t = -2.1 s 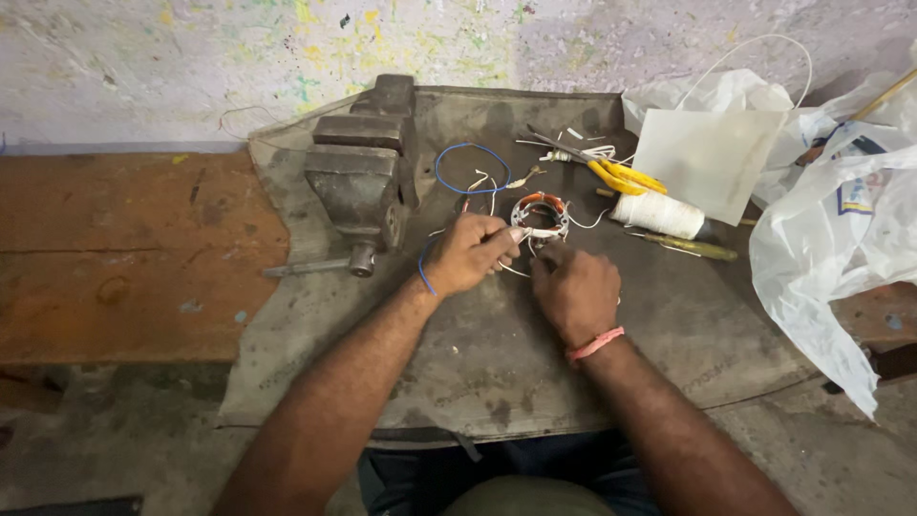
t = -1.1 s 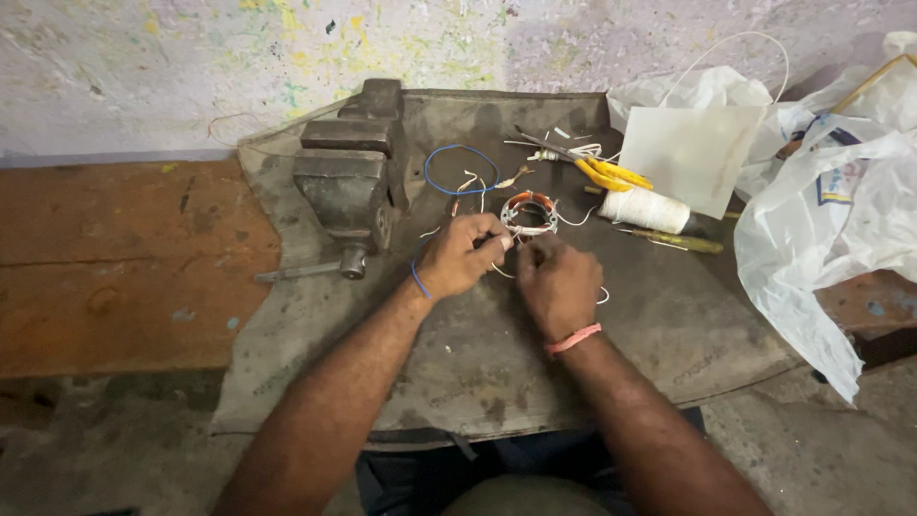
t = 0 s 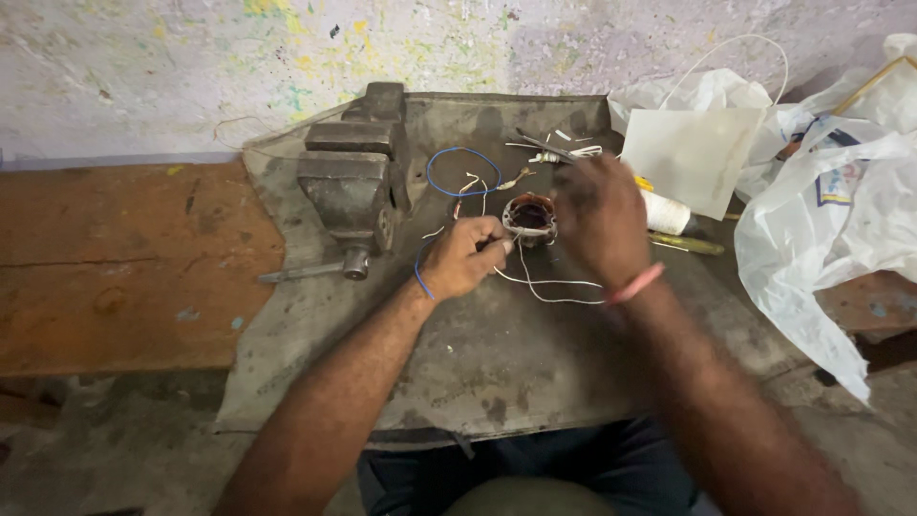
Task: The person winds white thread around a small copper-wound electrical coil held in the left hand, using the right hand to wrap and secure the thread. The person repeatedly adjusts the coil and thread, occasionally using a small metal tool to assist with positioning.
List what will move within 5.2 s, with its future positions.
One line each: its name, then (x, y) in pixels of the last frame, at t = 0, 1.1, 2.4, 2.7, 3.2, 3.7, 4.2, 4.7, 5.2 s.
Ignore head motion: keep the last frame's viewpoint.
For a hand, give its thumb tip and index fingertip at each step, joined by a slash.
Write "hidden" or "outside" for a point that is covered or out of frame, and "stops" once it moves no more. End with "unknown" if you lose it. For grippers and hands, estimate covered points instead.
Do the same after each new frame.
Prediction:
copper-wound motor coil with lead wires: (530, 219) (522, 214) (515, 186) stops
length of white thread: (547, 294) (514, 273) (507, 261) (507, 261) (504, 246) (516, 253) (514, 255) (508, 251) (504, 248)
left hand: (509, 248)/(505, 251) (504, 239)/(503, 245) (500, 217)/(500, 223) (499, 221)/(507, 217) (508, 212)/(510, 216) (510, 217)/(503, 224) (505, 207)/(501, 223) (504, 203)/(500, 222) (501, 200)/(498, 220)
right hand: (558, 194)/(558, 183) (526, 244)/(532, 215) (520, 252)/(527, 252) (517, 237)/(523, 230) (514, 227)/(517, 218) (508, 228)/(516, 220) (528, 229)/(538, 227) (522, 227)/(536, 229) (513, 230)/(525, 233)

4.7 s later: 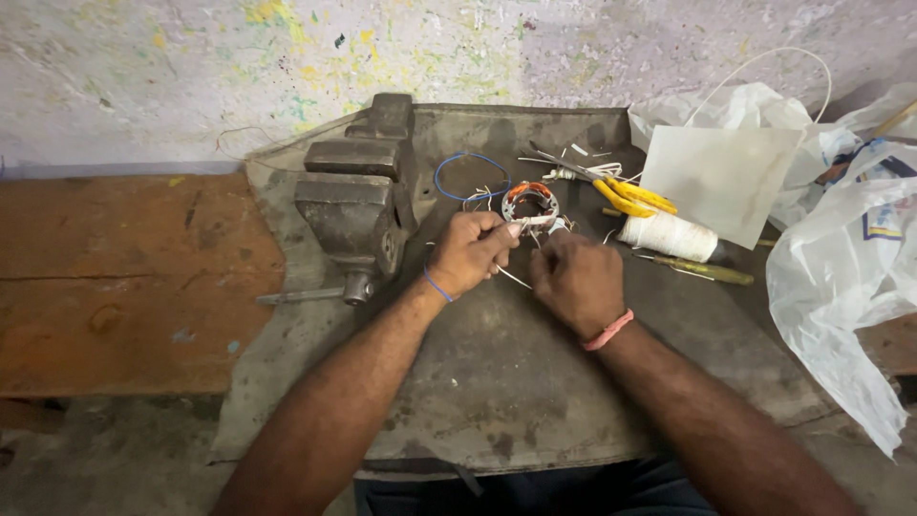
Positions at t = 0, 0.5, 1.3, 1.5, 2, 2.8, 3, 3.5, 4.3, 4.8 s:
length of white thread: (519, 280) (514, 276) (519, 288) (519, 288) (519, 293) (561, 297) (560, 298) (561, 184) (539, 234) (541, 229)
left hand: (516, 228)/(511, 247) (513, 224)/(509, 245) (515, 228)/(510, 249) (515, 229)/(512, 248) (515, 231)/(509, 249) (516, 232)/(510, 250) (515, 234)/(509, 251) (512, 235)/(511, 250) (493, 211)/(496, 198) (528, 229)/(529, 217)
right hand: (534, 255)/(549, 258) (525, 257)/(538, 260) (526, 243)/(535, 240) (526, 241)/(530, 236) (543, 243)/(536, 228) (529, 215)/(534, 205) (526, 215)/(526, 207) (651, 60)/(651, 34) (559, 205)/(544, 194) (560, 198)/(552, 187)

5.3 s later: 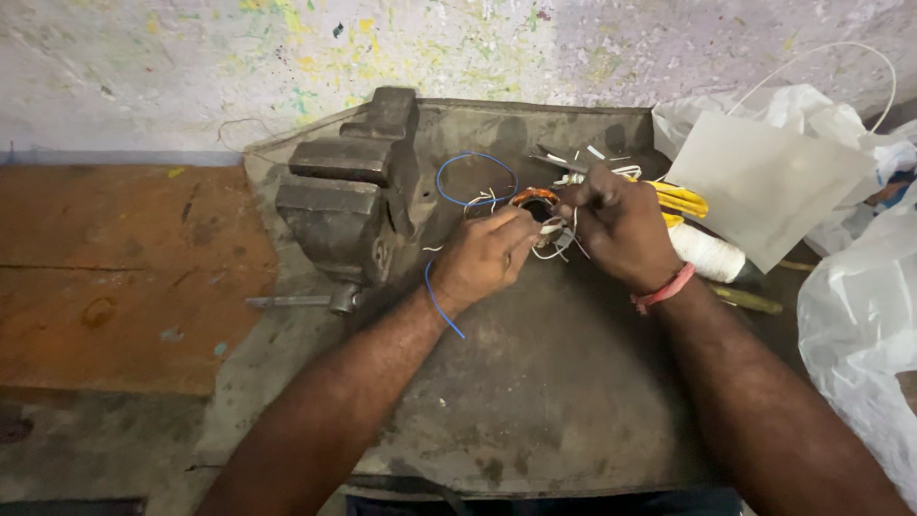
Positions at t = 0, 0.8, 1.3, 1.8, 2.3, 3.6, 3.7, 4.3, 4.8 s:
length of white thread: (556, 239) (576, 215) (541, 275) (541, 272) (541, 271) (557, 203) (556, 203) (553, 216) (553, 223)
right hand: (573, 207)/(579, 200) (563, 280)/(553, 266) (579, 221)/(569, 200) (560, 226)/(545, 219) (561, 214)/(554, 211) (583, 166)/(582, 155) (579, 163)/(583, 158) (546, 152)/(552, 182) (531, 165)/(549, 186)

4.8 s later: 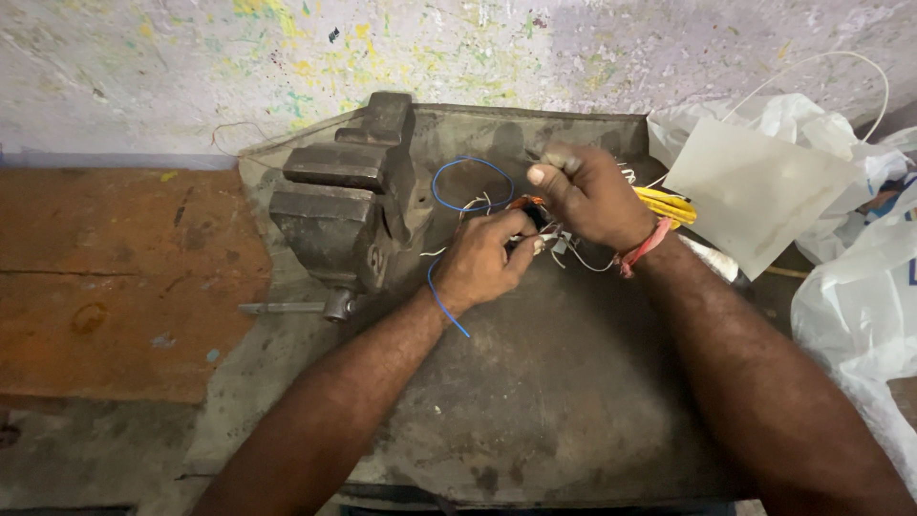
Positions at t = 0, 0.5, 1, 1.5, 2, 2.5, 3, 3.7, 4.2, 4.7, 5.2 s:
copper-wound motor coil with lead wires: (534, 218) (534, 215) (539, 225) (551, 225) (545, 223) (544, 228) (544, 223) (545, 230) stops
length of white thread: (552, 229) (574, 235) (595, 240) (600, 235) (603, 234) (608, 222) (605, 223) (609, 220) (610, 223) stops
left hand: (538, 240)/(531, 237) (535, 242)/(530, 237) (538, 243)/(535, 236) (552, 250)/(558, 236) (543, 234)/(537, 223) (534, 232)/(528, 230) (542, 244)/(545, 229) (533, 241)/(535, 229) (530, 239)/(531, 230) (526, 240)/(539, 223) (534, 258)/(538, 230)
right hand: (530, 171)/(547, 193) (547, 233)/(555, 247) (513, 308)/(529, 297) (507, 316)/(523, 301) (519, 302)/(540, 293) (551, 268)/(564, 275) (549, 267)/(561, 280) (561, 253)/(567, 270) (555, 262)/(553, 277) (538, 307)/(551, 307) (538, 306)/(554, 302)

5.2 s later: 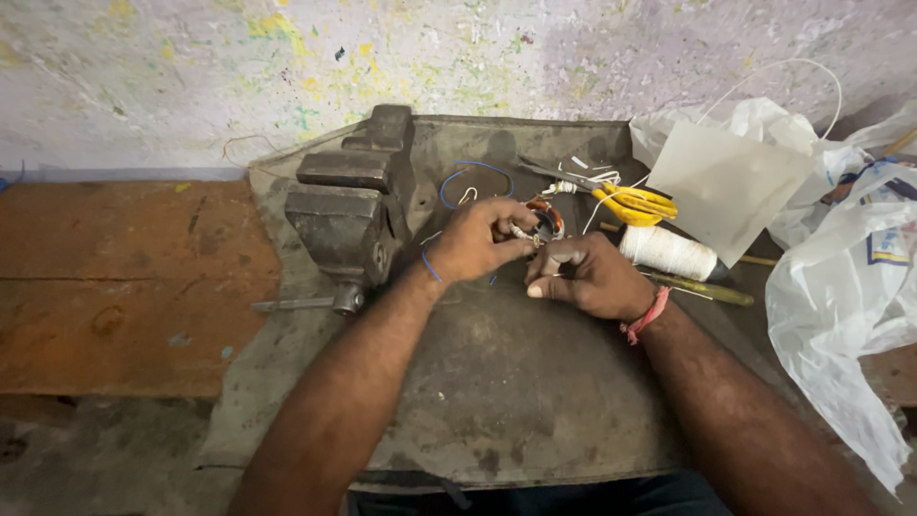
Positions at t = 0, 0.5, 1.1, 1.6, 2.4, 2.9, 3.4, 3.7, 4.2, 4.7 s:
left hand: (527, 250)/(529, 224) (527, 234)/(526, 220) (491, 261)/(504, 252) (417, 222)/(403, 188) (509, 255)/(538, 232) (531, 249)/(546, 235) (525, 227)/(528, 178) (524, 227)/(525, 175) (524, 225)/(533, 186) (516, 251)/(529, 217)

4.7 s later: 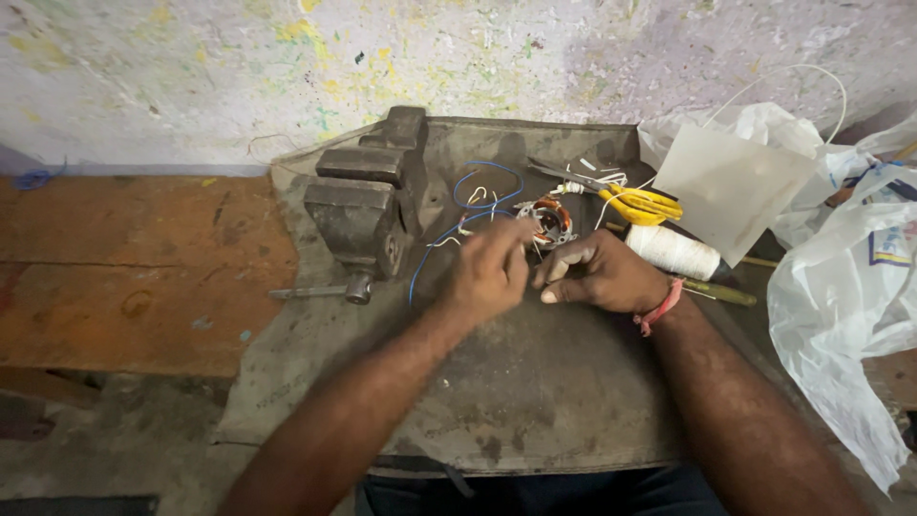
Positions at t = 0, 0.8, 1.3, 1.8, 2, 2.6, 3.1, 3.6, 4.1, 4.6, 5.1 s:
length of white thread: (600, 218) (561, 245) (585, 221) (571, 283) (582, 276) (548, 275) (561, 280) (525, 268) (556, 280) (542, 285) (544, 285)
left hand: (521, 245)/(534, 212) (525, 267)/(543, 243) (514, 263)/(516, 251) (502, 275)/(520, 273) (507, 281)/(519, 275) (508, 289)/(513, 281) (514, 281)/(518, 271) (523, 276)/(521, 274) (522, 276)/(519, 273) (516, 276)/(517, 271) (534, 283)/(526, 272)
right hand: (545, 299)/(550, 294) (588, 239)/(596, 231) (796, 113)/(793, 113) (911, 143)/(879, 150) (660, 237)/(665, 228) (576, 288)/(582, 278) (643, 270)/(641, 260) (552, 323)/(525, 281) (545, 330)/(522, 300) (533, 333)/(537, 323) (535, 328)/(534, 318)

